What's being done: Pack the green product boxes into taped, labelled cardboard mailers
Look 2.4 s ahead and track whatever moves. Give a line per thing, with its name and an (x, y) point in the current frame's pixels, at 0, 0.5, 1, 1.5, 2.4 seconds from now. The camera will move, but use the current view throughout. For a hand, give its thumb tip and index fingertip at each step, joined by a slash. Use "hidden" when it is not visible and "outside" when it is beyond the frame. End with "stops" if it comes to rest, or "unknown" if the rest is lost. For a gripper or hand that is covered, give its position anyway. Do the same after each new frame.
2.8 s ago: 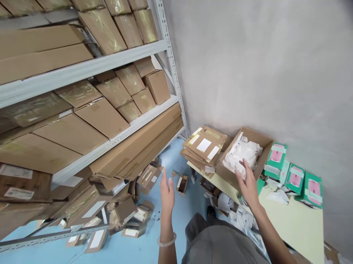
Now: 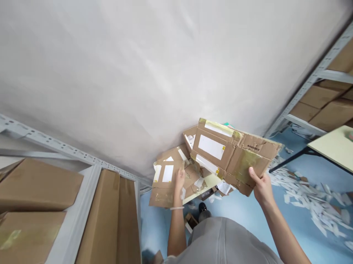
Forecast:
flattened cardboard mailer with white labels and yellow tape: (233, 156) (277, 197) outside outside outside
flattened cardboard mailer with white labels: (167, 180) (186, 179) (186, 179) hidden hidden
left hand: (184, 171)/(183, 168) (242, 179)/(237, 171) (332, 212)/(319, 201) outside outside
right hand: (250, 169)/(248, 167) (338, 226)/(329, 218) outside outside outside

